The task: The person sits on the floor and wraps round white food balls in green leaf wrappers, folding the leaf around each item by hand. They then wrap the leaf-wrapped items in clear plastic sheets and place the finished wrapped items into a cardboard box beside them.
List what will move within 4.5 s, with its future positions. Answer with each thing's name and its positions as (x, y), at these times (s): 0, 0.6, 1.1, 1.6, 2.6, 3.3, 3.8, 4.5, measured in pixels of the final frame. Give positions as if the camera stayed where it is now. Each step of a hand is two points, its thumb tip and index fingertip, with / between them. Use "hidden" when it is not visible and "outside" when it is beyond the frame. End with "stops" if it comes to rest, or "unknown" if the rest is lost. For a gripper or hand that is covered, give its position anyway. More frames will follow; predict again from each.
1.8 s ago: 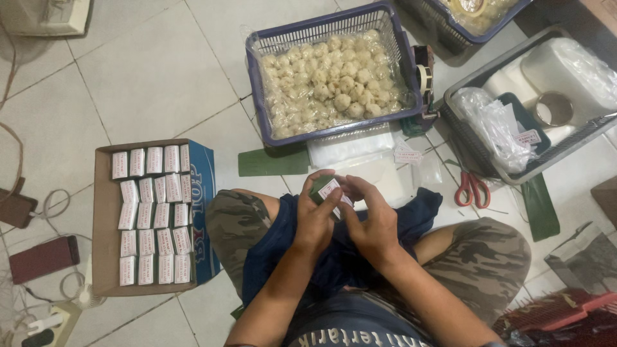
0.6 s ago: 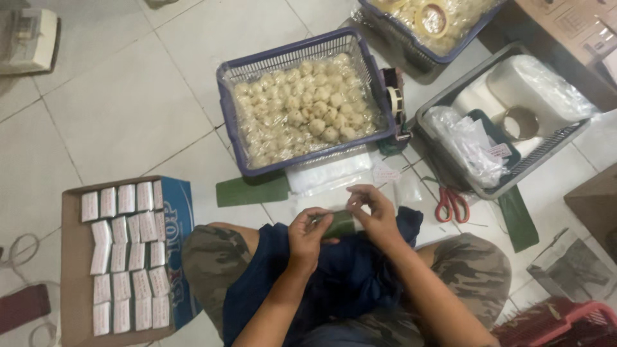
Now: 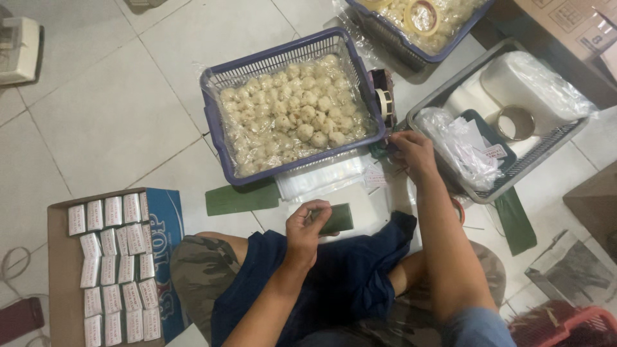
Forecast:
labelled green leaf packet: (335, 219) (330, 211) (319, 221) (303, 226) hidden hidden hidden hidden
translucent plastic sheet: hidden hidden hidden hidden hidden (328, 209) (330, 209) (296, 199)
left hand: (328, 210)/(328, 205) (331, 222)/(328, 216) (317, 227)/(316, 221) (299, 241)/(290, 222) (219, 197)/(207, 191) (343, 238)/(340, 210) (332, 225)/(321, 226) (267, 179)/(267, 180)
right hand: (395, 137)/(393, 138) (388, 159)/(390, 158) (337, 230)/(340, 204) (315, 234)/(312, 201) (385, 197)/(388, 188) (378, 203)/(392, 195) (392, 187)/(394, 188) (343, 218)/(341, 209)

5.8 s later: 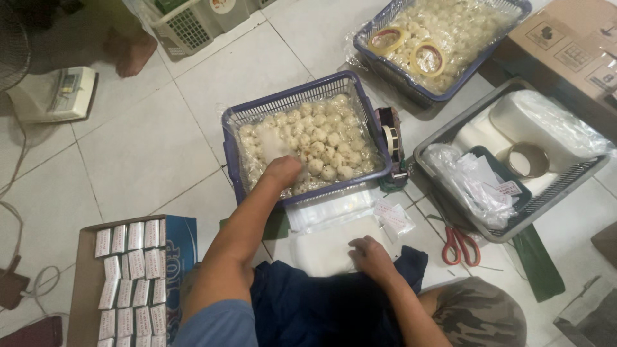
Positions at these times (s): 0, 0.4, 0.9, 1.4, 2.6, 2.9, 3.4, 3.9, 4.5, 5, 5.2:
green leaf wrapper: (270, 227) (270, 227) (270, 227) (270, 227) (270, 227) (260, 226) (250, 228) (295, 272) (325, 265) (320, 268) (319, 266)
translucent plastic sheet: (276, 149) (326, 205) (345, 247) (321, 237) (344, 246) (340, 249) (348, 250) (318, 261) hidden hidden hidden
round white food ball: (300, 173) (334, 216) (344, 247) (324, 255) (347, 247) (346, 249) (355, 251) (326, 260) hidden hidden hidden
left hand: (299, 173)/(297, 172) (333, 214)/(329, 201) (324, 244)/(331, 219) (319, 253)/(303, 220) (326, 237)/(330, 236) (246, 233)/(236, 219) (247, 227)/(240, 223) (287, 241)/(315, 238) (333, 253)/(328, 235) (318, 267)/(323, 236) (326, 261)/(319, 233)
right hand: (351, 253)/(352, 245) (339, 239)/(349, 216) (340, 258)/(351, 238) (327, 254)/(335, 239) (351, 247)/(350, 231) (348, 255)/(346, 241) (355, 252)/(356, 238) (327, 265)/(327, 248) (333, 274)/(332, 260) (327, 276)/(337, 250) (332, 266)/(338, 246)

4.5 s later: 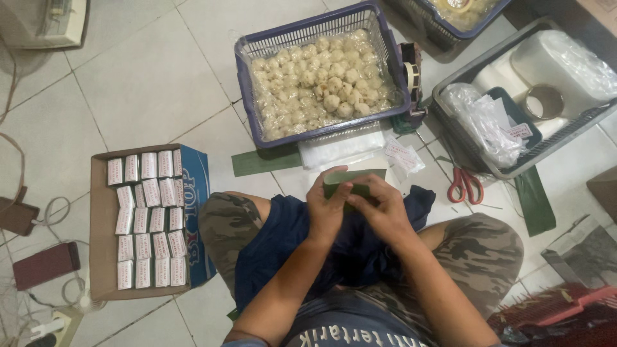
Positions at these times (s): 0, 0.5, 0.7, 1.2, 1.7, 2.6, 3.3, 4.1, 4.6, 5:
green leaf wrapper: (351, 181) (347, 182) (343, 183) (340, 187) (350, 150) (323, 178) (333, 189) (309, 196) (307, 193) (321, 186)
clear plastic wrapping sheet: hidden hidden hidden (343, 149) (325, 161) (314, 185) (333, 193) (306, 200) (305, 200) (318, 196)
left hand: (349, 183)/(344, 168) (336, 194)/(340, 168) (342, 191)/(335, 166) (327, 177)/(319, 173) (308, 158)/(307, 159) (295, 179)/(304, 181) (337, 192)/(328, 172) (308, 192)/(303, 180) (310, 193)/(305, 180) (321, 188)/(318, 175)
right hand: (350, 201)/(348, 189) (343, 203)/(354, 180) (349, 195)/(354, 178) (344, 192)/(351, 180) (349, 158)/(358, 148) (338, 183)/(341, 174) (346, 192)/(346, 186) (377, 171)/(379, 165) (397, 161)/(396, 156) (398, 162)/(400, 156)

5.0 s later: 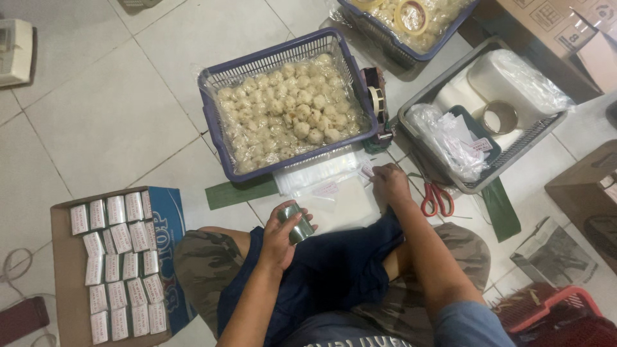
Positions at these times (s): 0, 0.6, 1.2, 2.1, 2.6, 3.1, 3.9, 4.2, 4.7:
green leaf wrapper: (296, 224) (293, 224) (289, 236) (317, 211) (328, 219) (333, 211) (323, 240) (311, 238) (107, 248)
clear plastic wrapping sheet: (296, 224) (296, 217) (298, 222) (318, 210) (324, 221) (331, 211) (330, 225) (331, 217) (131, 232)
white label with red print: (369, 171) (332, 214) (302, 226) (316, 200) hidden hidden hidden (323, 221) (131, 231)
left hand: (299, 216)/(295, 202) (304, 213)/(295, 194) (306, 219)/(293, 199) (318, 208)/(313, 196) (312, 209)/(314, 211) (318, 207)/(317, 203) (329, 228)/(323, 222) (327, 237)/(316, 216) (149, 227)/(130, 236)
right hand: (373, 178)/(374, 172) (344, 209)/(341, 200) (317, 219)/(316, 208) (333, 221)/(324, 200) (380, 135)/(380, 136) (386, 151)/(388, 149) (340, 231)/(340, 217) (341, 224)/(335, 203) (331, 203)/(333, 181)

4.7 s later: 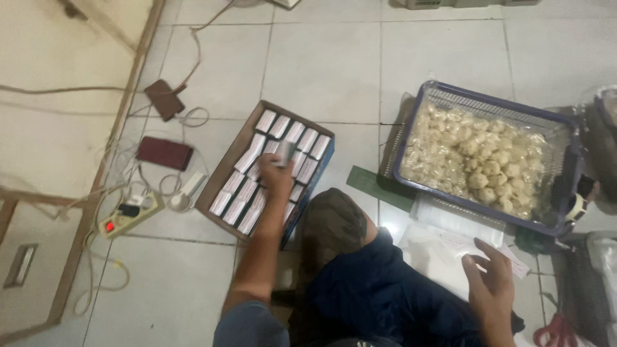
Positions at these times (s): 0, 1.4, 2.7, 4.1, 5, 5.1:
green leaf wrapper: (282, 154) (260, 149) stops
white label with red print: (281, 153) (259, 148) stops
translucent plastic sheet: hidden (488, 280) (420, 248) (406, 222) (425, 157) (435, 154)
left hand: (291, 160)/(278, 156) outside (405, 237)/(395, 216) (380, 206)/(375, 204) (425, 135)/(420, 127) (450, 114)/(441, 113)
right hand: (467, 259)/(479, 243) (538, 238)/(547, 230) (439, 248)/(439, 243) (415, 266)/(429, 247) (412, 272)/(424, 250) (411, 272)/(423, 250)

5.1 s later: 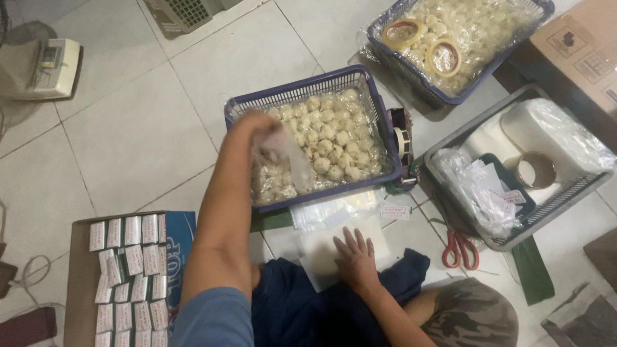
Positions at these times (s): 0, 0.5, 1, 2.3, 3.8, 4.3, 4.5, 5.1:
green leaf wrapper: (272, 221) (272, 221) (272, 221) (272, 221) (272, 221) (262, 229) (262, 228) (262, 275)
translucent plastic sheet: (287, 154) (302, 119) (287, 143) (318, 260) (324, 267) (331, 267) (343, 261) (324, 270)
round white food ball: hidden hidden (303, 166) (310, 264) (336, 266) (345, 265) (354, 259) (337, 256)
left hand: (277, 112)/(271, 113) (303, 146)/(308, 134) (307, 173)/(305, 168) (319, 267)/(296, 231) (272, 235)/(273, 237) (230, 217)/(229, 215) (247, 231)/(235, 215) (259, 256)/(264, 238)
right hand: (338, 263)/(336, 238) (338, 264)/(335, 240) (339, 258)/(335, 238) (331, 270)/(337, 252) (345, 261)/(334, 253) (348, 270)/(346, 258) (354, 260)/(352, 250) (348, 263)/(344, 250)

